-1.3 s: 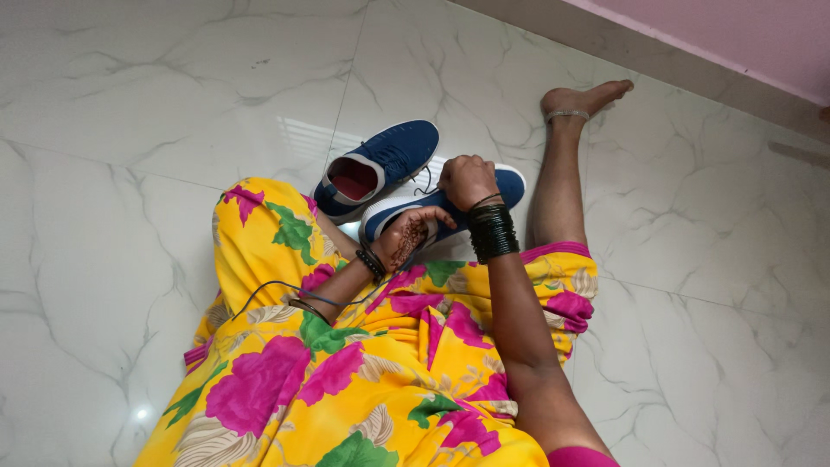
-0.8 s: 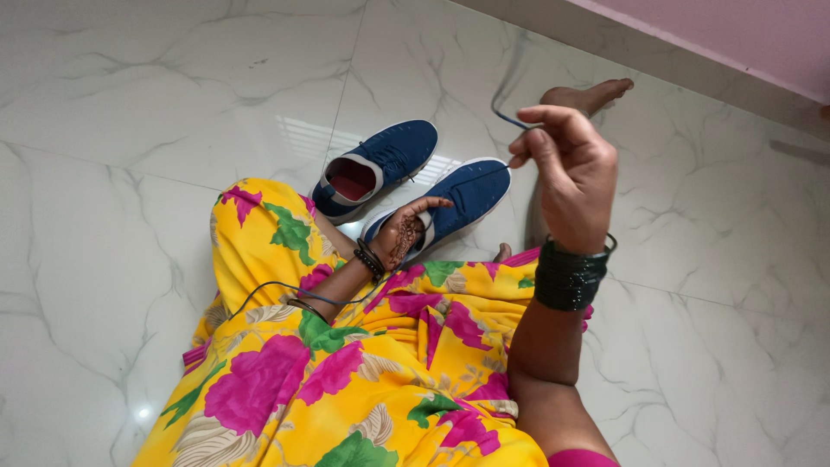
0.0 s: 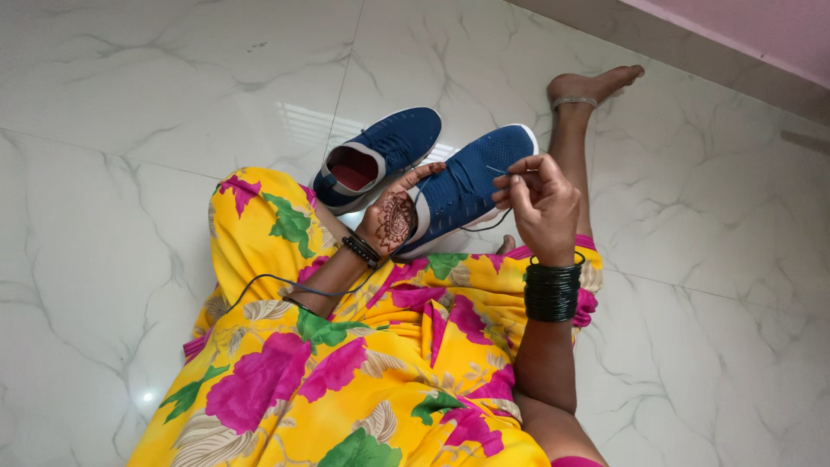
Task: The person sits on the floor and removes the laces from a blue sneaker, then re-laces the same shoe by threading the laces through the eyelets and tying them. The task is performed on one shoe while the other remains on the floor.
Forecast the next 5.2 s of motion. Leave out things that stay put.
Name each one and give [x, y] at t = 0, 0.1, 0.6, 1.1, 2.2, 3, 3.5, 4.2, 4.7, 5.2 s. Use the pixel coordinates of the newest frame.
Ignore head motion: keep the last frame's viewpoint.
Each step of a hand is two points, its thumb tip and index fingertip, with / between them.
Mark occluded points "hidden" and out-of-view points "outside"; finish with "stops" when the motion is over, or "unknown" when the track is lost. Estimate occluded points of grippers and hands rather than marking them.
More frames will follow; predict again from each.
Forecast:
dark blue shoelace: [485, 226] [498, 227] [461, 189] [457, 186] [455, 183] [451, 181] [462, 200] [582, 230] [457, 181] [475, 227]
left hand: [405, 183]/[441, 167] [405, 182]/[440, 168] [401, 184]/[432, 165] [400, 182]/[430, 163] [400, 182]/[432, 164] [402, 182]/[428, 156] [397, 186]/[427, 154] [403, 198]/[428, 153] [404, 194]/[436, 160] [386, 198]/[432, 161]
right hand: [519, 169]/[515, 165] [549, 160]/[542, 152] [488, 191]/[487, 189] [473, 188]/[472, 188] [467, 188]/[469, 189] [455, 201]/[459, 191] [502, 223]/[509, 221] [809, 284]/[771, 275] [459, 217]/[458, 212] [501, 212]/[497, 209]

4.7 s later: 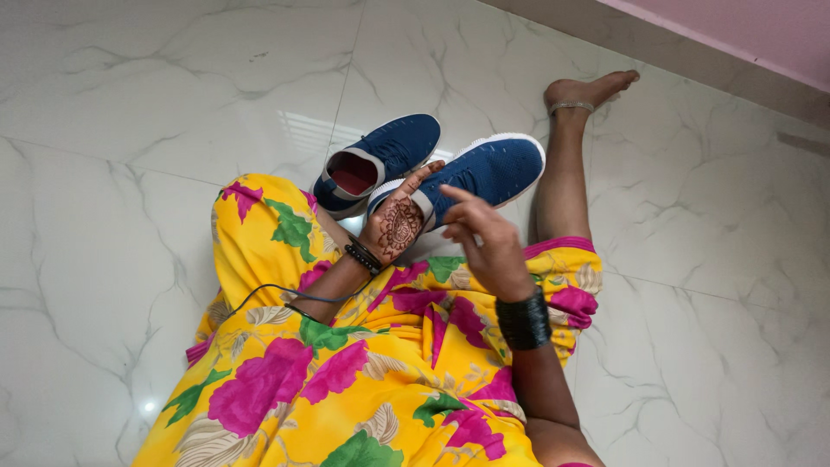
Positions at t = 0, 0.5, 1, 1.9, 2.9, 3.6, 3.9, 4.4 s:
blue sneaker with white sole: [460, 188] [454, 195] [452, 205] [449, 211] [452, 211] [448, 208] [450, 210] [461, 203]
dark blue shoelace: [459, 184] [476, 230] [452, 235] [454, 237] [455, 238] [451, 235] stops
left hand: [405, 197]/[437, 163] [388, 201]/[434, 164] [407, 204]/[443, 172] [417, 205]/[445, 177] stops
right hand: [461, 220]/[459, 215] [502, 215]/[498, 212] [471, 196]/[464, 189] [471, 193]/[468, 187] [473, 198]/[469, 193] [469, 195]/[468, 192] stops

